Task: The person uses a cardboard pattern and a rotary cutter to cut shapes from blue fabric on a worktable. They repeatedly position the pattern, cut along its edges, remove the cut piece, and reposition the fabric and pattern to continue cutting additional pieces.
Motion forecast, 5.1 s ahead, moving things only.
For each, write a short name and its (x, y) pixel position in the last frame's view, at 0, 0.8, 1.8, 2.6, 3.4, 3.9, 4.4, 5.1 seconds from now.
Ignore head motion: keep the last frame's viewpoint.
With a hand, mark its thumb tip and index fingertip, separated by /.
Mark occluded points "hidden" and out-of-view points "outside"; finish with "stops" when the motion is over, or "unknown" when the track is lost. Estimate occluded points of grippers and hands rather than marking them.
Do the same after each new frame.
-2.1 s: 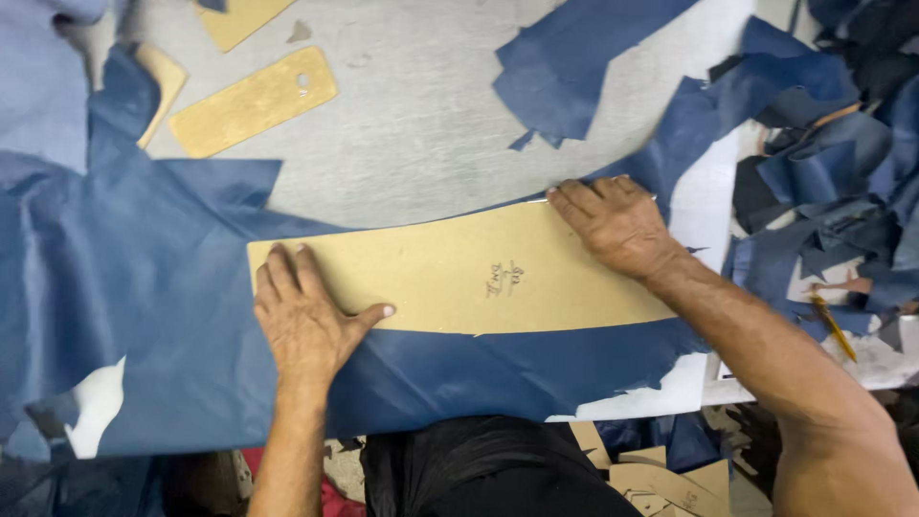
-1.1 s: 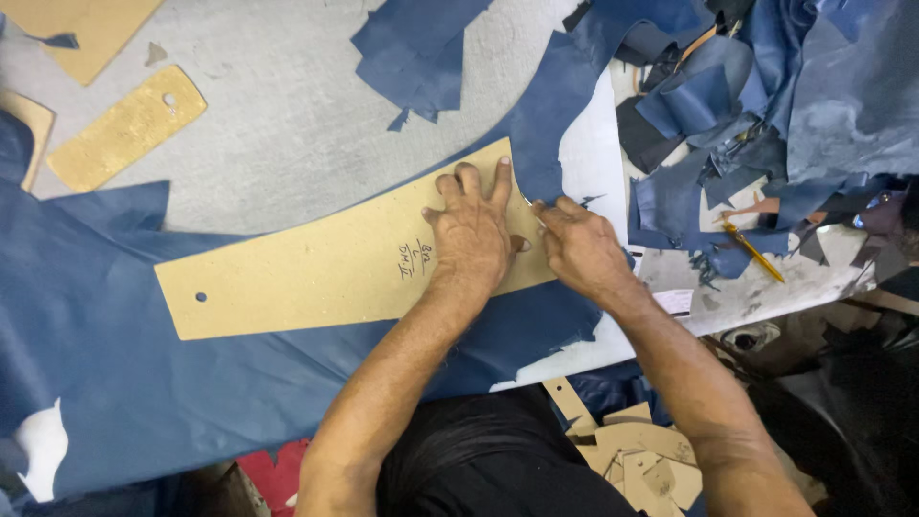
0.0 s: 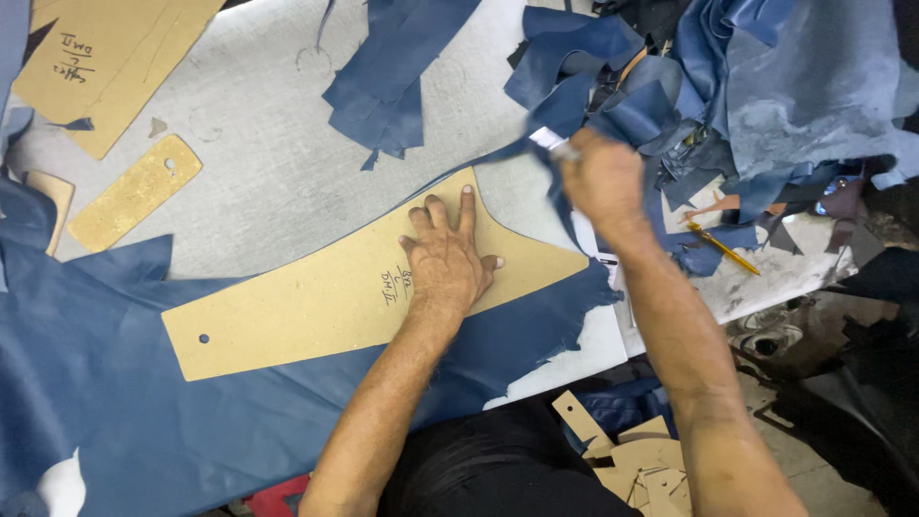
tapered cardboard pattern with handwriting: (370, 287) (370, 287) (370, 287) (370, 287) (370, 287) (370, 287) (370, 287) (416, 292)
metal cutting knife: (557, 145) (614, 279) (403, 384) (229, 393) (290, 383) (452, 328) (540, 289) (568, 266)
left hand: (501, 262)/(465, 187) (580, 318)/(594, 275) (282, 316)/(290, 306) (285, 296)/(317, 291) (233, 331)/(288, 290) (222, 322)/(283, 289) (205, 349)/(260, 305) (251, 345)/(223, 301)
right hand: (564, 155)/(579, 150) (620, 296)/(621, 274) (404, 400)/(405, 381) (222, 396)/(225, 388) (267, 405)/(253, 387) (440, 348)/(420, 326) (545, 303)/(517, 287) (547, 272)/(573, 228)

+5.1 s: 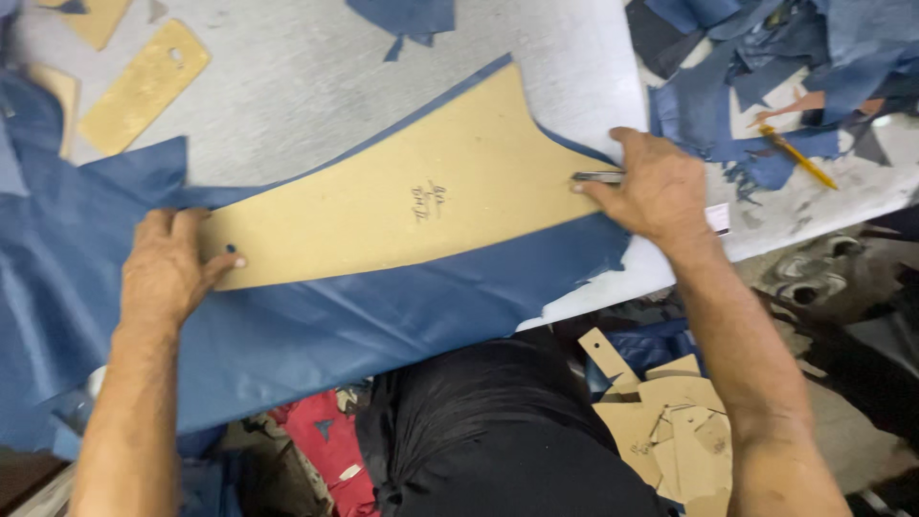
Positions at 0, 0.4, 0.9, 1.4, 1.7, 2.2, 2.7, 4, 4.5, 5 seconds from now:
tapered cardboard pattern with handwriting: (416, 204) (613, 175) (674, 418) (597, 360) stops
metal cutting knife: (603, 177) (610, 320) (615, 435) (603, 218) (617, 136) (693, 69) (633, 201) (399, 243) (400, 168) (483, 148)
dark blue leather panel: hidden (417, 211) (417, 154) (417, 159) (416, 183) (340, 128) (446, 163) (339, 120) stops
pale blue leather panel: outside outside outside outside outside outside outside (343, 211) (278, 225) (292, 218)
left hand: (239, 260)/(202, 212) (210, 217)/(175, 196) (177, 195)/(167, 190) (199, 243)/(143, 201) (164, 250)/(121, 228) outside outside (189, 279)/(195, 238) (104, 284)/(72, 289) (116, 300)/(85, 290)
right hand: (576, 183)/(614, 127) (732, 300)/(748, 305) (629, 397)/(625, 395) (589, 209)/(605, 194) (591, 165)/(621, 129) (647, 82)/(660, 85) (598, 200)/(615, 192) (394, 252)/(392, 216) (392, 196)/(400, 148) (481, 157)/(496, 135)

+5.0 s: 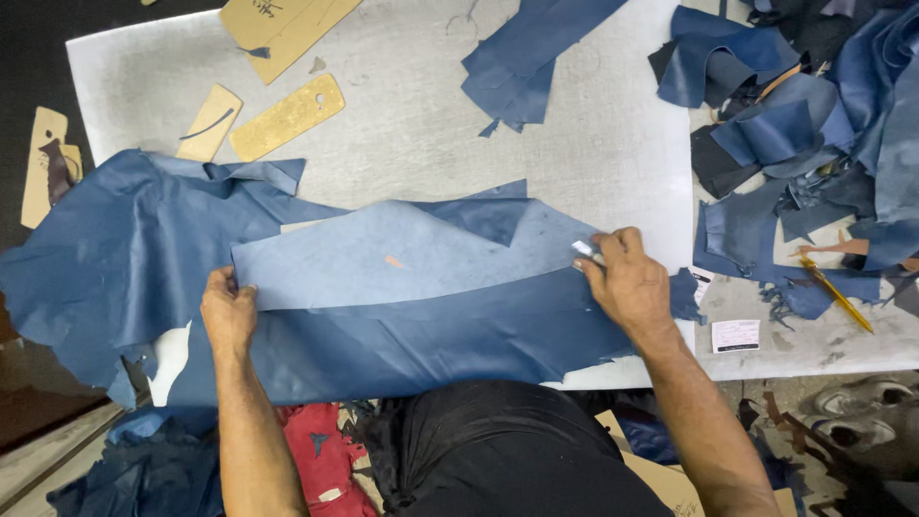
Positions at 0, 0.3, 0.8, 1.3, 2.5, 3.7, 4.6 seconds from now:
metal cutting knife: (590, 253) (596, 281) (575, 286) (644, 230) (658, 223) (604, 316) (702, 70)
large blue leather hide: (179, 258) (179, 258) (179, 258) (179, 258) (179, 258) (189, 333) (284, 267)
dark blue leather panel: (503, 191) (503, 191) (503, 191) (482, 263) hidden hidden hidden
pale blue leather panel: (409, 261) (410, 266) (411, 266) (482, 268) hidden hidden hidden
left hand: (250, 289)/(230, 274) (248, 285)/(232, 274) (231, 284)/(232, 280) (422, 280)/(389, 252) outside (10, 310)/(2, 314) (121, 153)/(98, 119)
right hand: (587, 260)/(602, 246) (582, 296)/(599, 295) (567, 301)/(577, 283) (639, 231)/(643, 231) (649, 228)/(653, 224) (585, 297)/(596, 294) (694, 94)/(711, 84)

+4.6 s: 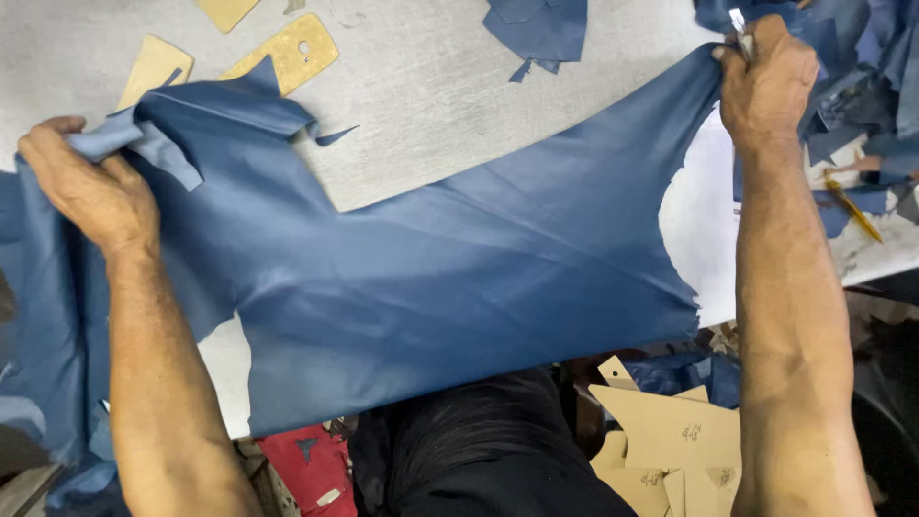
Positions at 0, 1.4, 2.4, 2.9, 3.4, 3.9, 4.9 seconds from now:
metal cutting knife: (742, 34) hidden outside stops
large blue leather hide: (337, 280) (353, 256) (391, 217) (380, 194) stops
left hand: (111, 171)/(81, 132) (332, 243)/(272, 211) (291, 154)/(257, 133) outside outside outside outside
right hand: (735, 59)/(753, 48) (592, 119)/(621, 43) (695, 26)/outside outside (693, 22)/outside (686, 25)/outside (668, 43)/outside

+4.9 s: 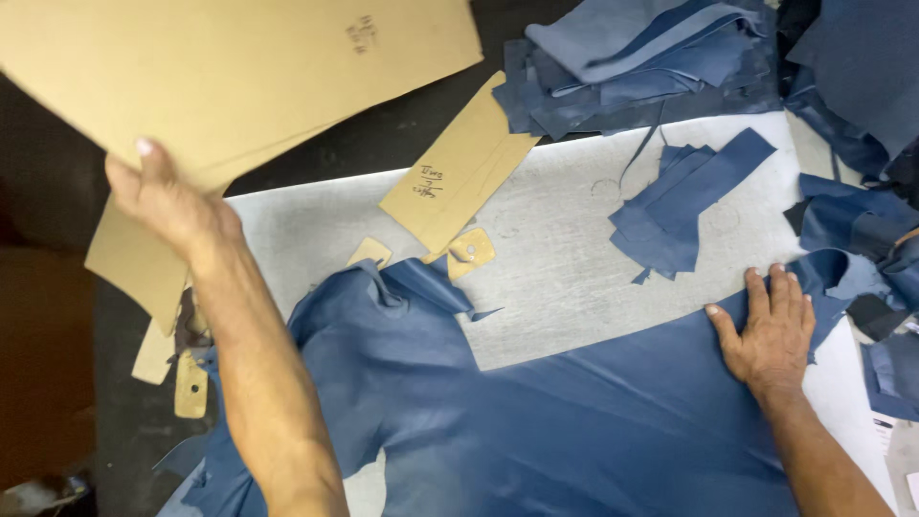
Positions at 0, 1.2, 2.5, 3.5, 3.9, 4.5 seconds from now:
large blue leather hide: (438, 416) (438, 416) (438, 416) (438, 416) (456, 426) (463, 430)
wide cardboard pattern: (244, 65) (201, 390) (393, 215) stops
plain folding cardboard pattern with hole: (273, 144) (258, 416) (682, 400) (691, 385) (671, 379) (694, 415)
left hand: (148, 145)/(137, 125) (162, 442)/(124, 417) (485, 461)/(460, 429) (693, 513)/(685, 477) (447, 460)/(414, 464) (432, 459)/(425, 447)
right hand: (710, 307)/(753, 268) (722, 291)/(739, 261) (758, 413)/(756, 380) (738, 390)/(765, 362) (738, 393)/(766, 337) (569, 467)/(551, 408)

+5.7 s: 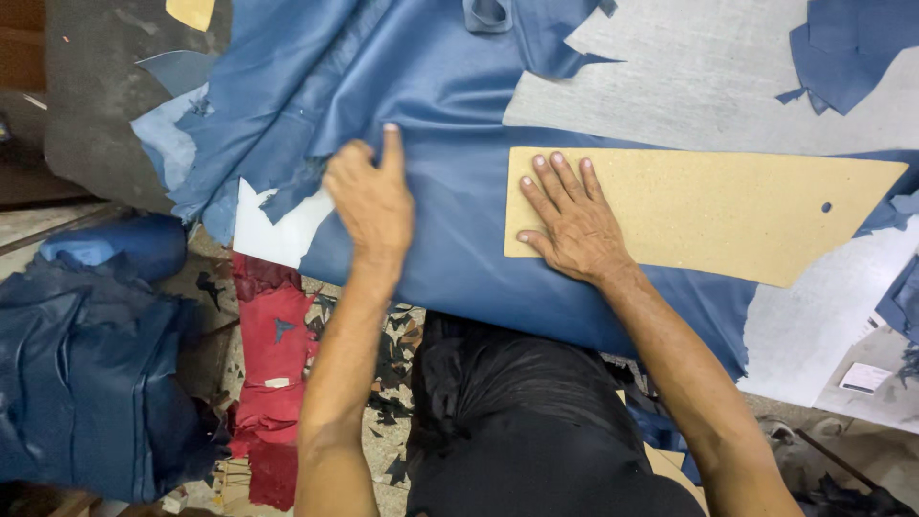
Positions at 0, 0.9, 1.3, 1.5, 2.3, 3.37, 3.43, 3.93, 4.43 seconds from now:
metal cutting knife: outside outside outside outside outside outside outside outside (899, 215)
large blue leather hide: (438, 172) (419, 170) (410, 127) stops
plain folding cardboard pattern with hole: (704, 211) (704, 211) (635, 216) (630, 203) (608, 219) (647, 217) (644, 215) (683, 225) (683, 225)
left hand: (404, 171)/(409, 139) (437, 150)/(443, 91) (469, 242)/(469, 177) (476, 232)/(470, 169) (478, 238)/(470, 175) (464, 239)/(460, 174) (461, 240)/(459, 176) (491, 239)/(519, 183) (556, 249)/(510, 173)
right hand: (522, 240)/(528, 184) (489, 223)/(499, 178) (501, 216)/(511, 170) (603, 250)/(628, 223) (667, 376)/(684, 359) (692, 325)/(696, 314) (692, 324)/(696, 314) outside (871, 237)/(882, 215)

